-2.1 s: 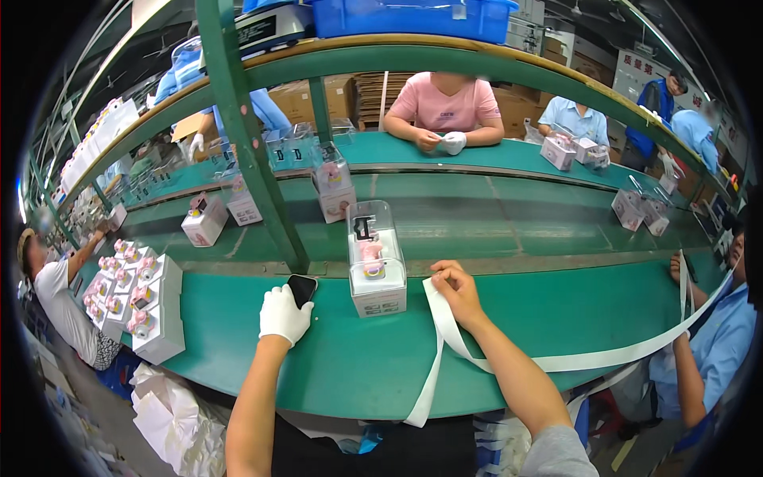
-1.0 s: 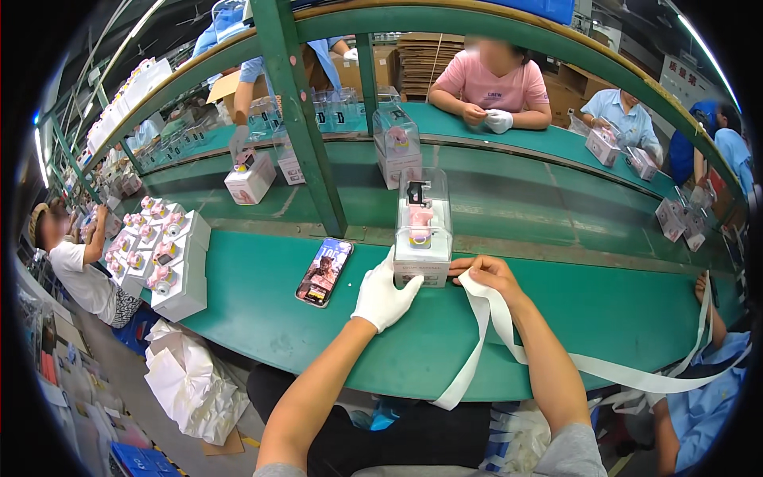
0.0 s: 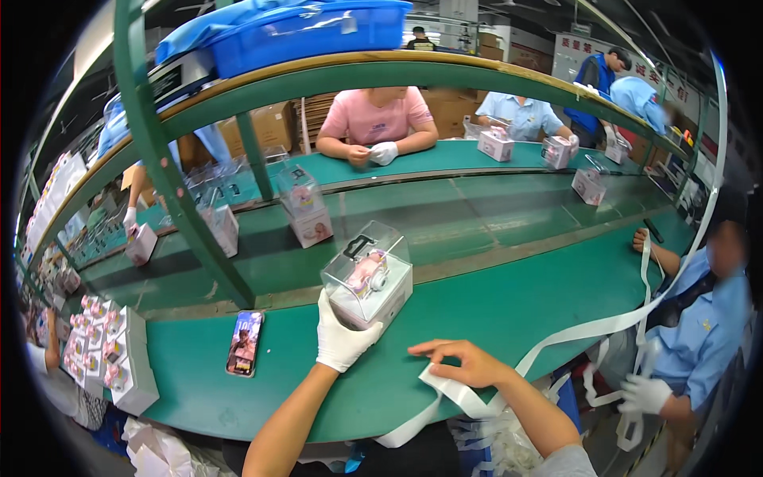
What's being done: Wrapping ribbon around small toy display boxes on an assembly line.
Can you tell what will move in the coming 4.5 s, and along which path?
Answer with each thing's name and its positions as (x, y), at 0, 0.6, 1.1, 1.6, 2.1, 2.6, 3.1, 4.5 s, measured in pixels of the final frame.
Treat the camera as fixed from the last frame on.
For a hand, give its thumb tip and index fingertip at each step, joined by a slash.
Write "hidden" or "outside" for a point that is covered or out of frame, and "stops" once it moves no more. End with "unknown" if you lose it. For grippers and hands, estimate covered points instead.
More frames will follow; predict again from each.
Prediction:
white ribbon strip: (463, 396) (507, 400) (500, 389) (504, 387) (473, 396) (522, 468) (491, 437) (512, 343)
clear-lidded toy display box: (368, 280) (533, 255) stops
clear-lidded toy display box: (305, 207) (305, 207) (316, 208) (343, 220) (365, 283) (365, 283) (365, 283) (366, 271)
left hand: (380, 324)/(333, 285) (510, 285)/(493, 237) (325, 235)/(314, 230) (343, 233)/(333, 235) (410, 380)/(411, 354) (426, 471)/(423, 470) outside/(416, 472) (379, 323)/(377, 270)
right hand: (432, 373)/(437, 372) (490, 378)/(495, 377) (493, 382)/(494, 379) (492, 370)/(496, 369) (472, 390)/(480, 391) (428, 473)/(432, 468) (412, 475)/(430, 470) (393, 321)/(395, 316)

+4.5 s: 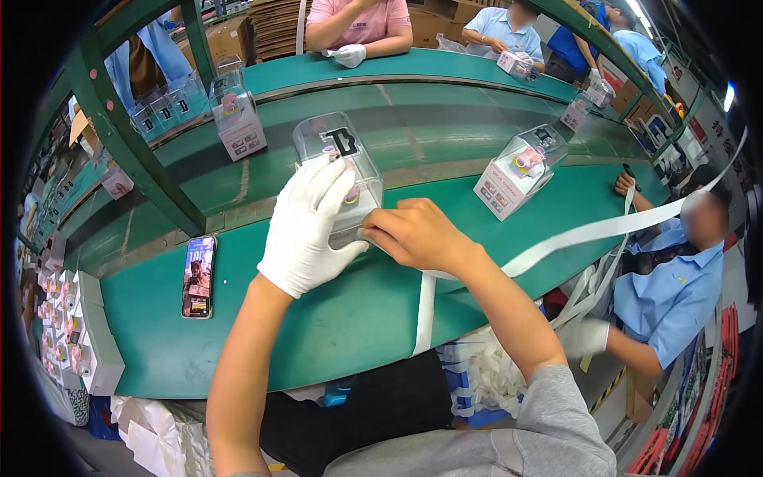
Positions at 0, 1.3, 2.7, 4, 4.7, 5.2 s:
white ribbon strip: (513, 268) (431, 311) (469, 360) (394, 367) (340, 349) (345, 355)
clear-lidded toy display box: (340, 173) (358, 179) (464, 193) stops
left hand: (355, 240)/(355, 171) (372, 217)/(330, 176) (374, 389)/(365, 384) (307, 351)/(304, 350) (311, 352)/(309, 345) (280, 362)/(263, 342)
right hand: (371, 237)/(374, 231) (390, 277)/(393, 278) (365, 384)/(382, 381) (321, 354)/(322, 354) (332, 332)/(338, 337) (340, 341)/(341, 343)

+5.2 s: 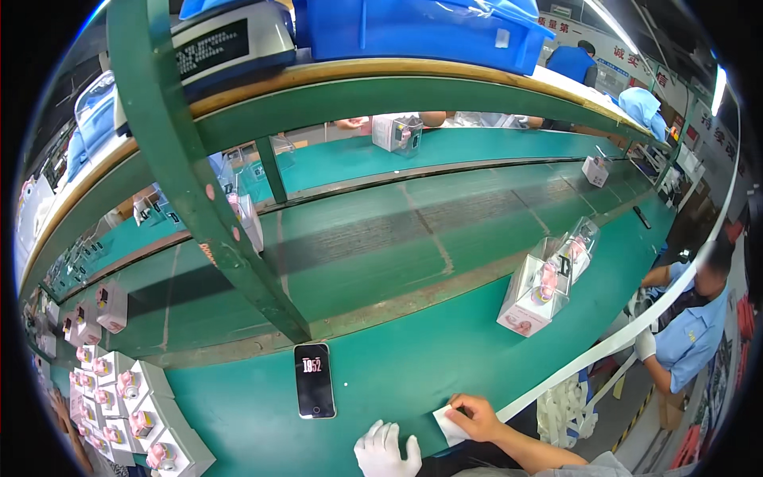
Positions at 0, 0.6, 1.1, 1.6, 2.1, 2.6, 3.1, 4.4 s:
white ribbon strip: (453, 423) (445, 384) (443, 382) (447, 385) (455, 384) (450, 380) (445, 372) (434, 378)
clear-lidded toy display box: (247, 221) (247, 221) (247, 221) (247, 221) (247, 221) (247, 221) (247, 221) (300, 207)
left hand: (407, 439)/(392, 426) (390, 436)/(377, 423) (385, 449)/(377, 426) (387, 450)/(370, 431) (398, 439)/(383, 429) (401, 439)/(388, 428) (362, 330)/(343, 299) (304, 220)/(300, 211)
right hand: (448, 414)/(448, 415) (432, 369)/(440, 368) (430, 369)/(442, 369) (435, 376)/(441, 374) (443, 373)/(450, 369) (437, 363)/(447, 362) (433, 353)/(444, 354) (418, 360)/(428, 361)

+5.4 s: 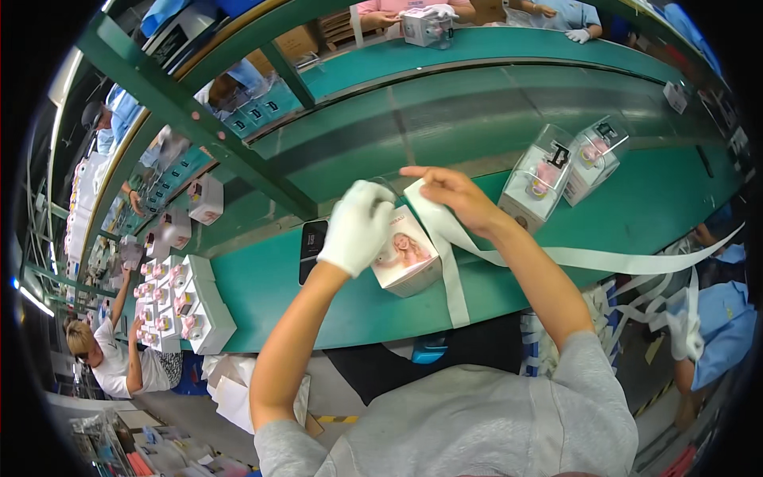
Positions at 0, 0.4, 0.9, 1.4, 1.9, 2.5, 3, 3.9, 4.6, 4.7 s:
white ribbon strip: (439, 223) (430, 220) (432, 213) (428, 222) (429, 214) (431, 220) (438, 201) (434, 227) (464, 271) (464, 272)
clear-lidded toy display box: (397, 244) (398, 242) (392, 240) (389, 242) (390, 237) (390, 241) (386, 241) (383, 265) (380, 229) (375, 229)
left hand: (385, 209)/(383, 202) (419, 278)/(400, 244) (419, 273)/(387, 234) (421, 271)/(392, 226) (420, 273)/(392, 231) (421, 272)/(393, 232) (421, 273)/(390, 235) (398, 291)/(371, 253) (425, 270)/(364, 232) (424, 263)/(354, 226)
right hand: (421, 191)/(428, 199) (393, 204)/(402, 202) (399, 214)/(406, 208) (394, 213)/(400, 201) (392, 211)/(400, 201) (390, 213)/(391, 204) (389, 213)/(405, 194) (400, 181)/(403, 196) (443, 240)/(442, 249) (453, 240)/(450, 251)

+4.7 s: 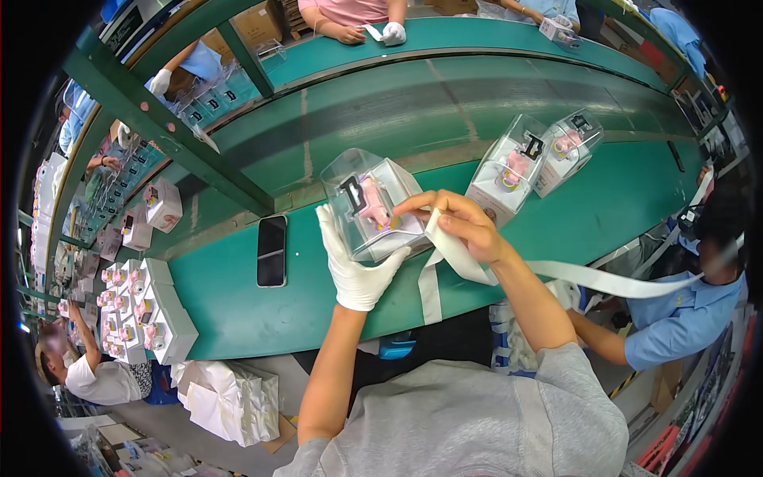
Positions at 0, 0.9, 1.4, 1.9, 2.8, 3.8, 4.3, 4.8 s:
white ribbon strip: (453, 250) (493, 242) (461, 273) (455, 268) (447, 265) (538, 258) (568, 259) (550, 283)
clear-lidded toy display box: (374, 206) (430, 182) (429, 175) (422, 176) (420, 173) (511, 164) (525, 166) (525, 166)
left hand: (403, 247)/(332, 211) (421, 226)/(404, 185) (401, 227)/(356, 181) (393, 216)/(379, 190) (414, 231)/(358, 190) (496, 209)/(477, 157) (511, 270)/(512, 252) (478, 318)/(475, 310)
right hand: (441, 219)/(437, 230) (491, 213)/(483, 222) (455, 250)/(455, 259) (456, 248)/(451, 260) (447, 249)/(447, 258) (548, 245)/(541, 253) (519, 261)/(525, 265) (475, 309)/(490, 309)

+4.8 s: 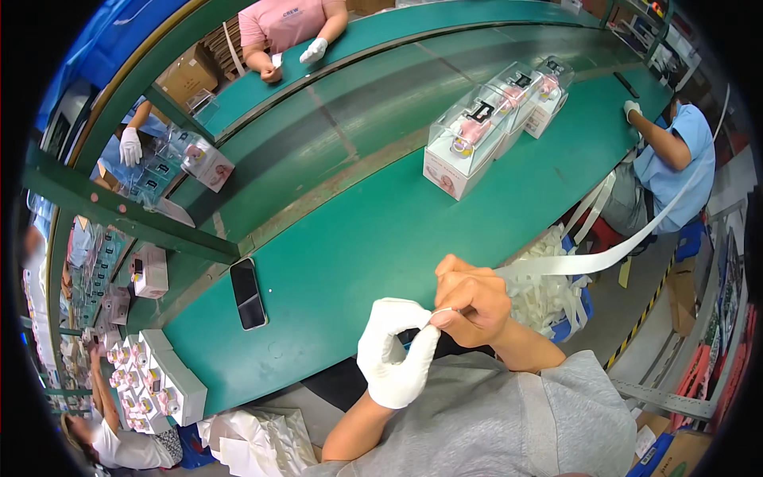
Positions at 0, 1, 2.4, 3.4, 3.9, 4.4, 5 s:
white ribbon strip: (507, 271) (486, 263) (485, 269) (325, 248) (325, 256) (449, 291) (457, 274)
clear-lidded toy display box: (204, 161) (204, 161) (236, 135) (249, 293) (250, 285) (274, 260) (282, 251)
left hand: (437, 325)/(429, 319) (423, 316)/(419, 319) (241, 150)/(233, 152) (336, 284)/(294, 263) (333, 273)/(272, 220) (343, 298)/(316, 240) (345, 279)/(313, 238)
right hand: (423, 321)/(443, 315) (425, 304)/(435, 308) (429, 267)/(436, 267) (309, 229)/(309, 235) (299, 234)/(305, 240) (363, 283)/(368, 274) (356, 274)/(368, 271)

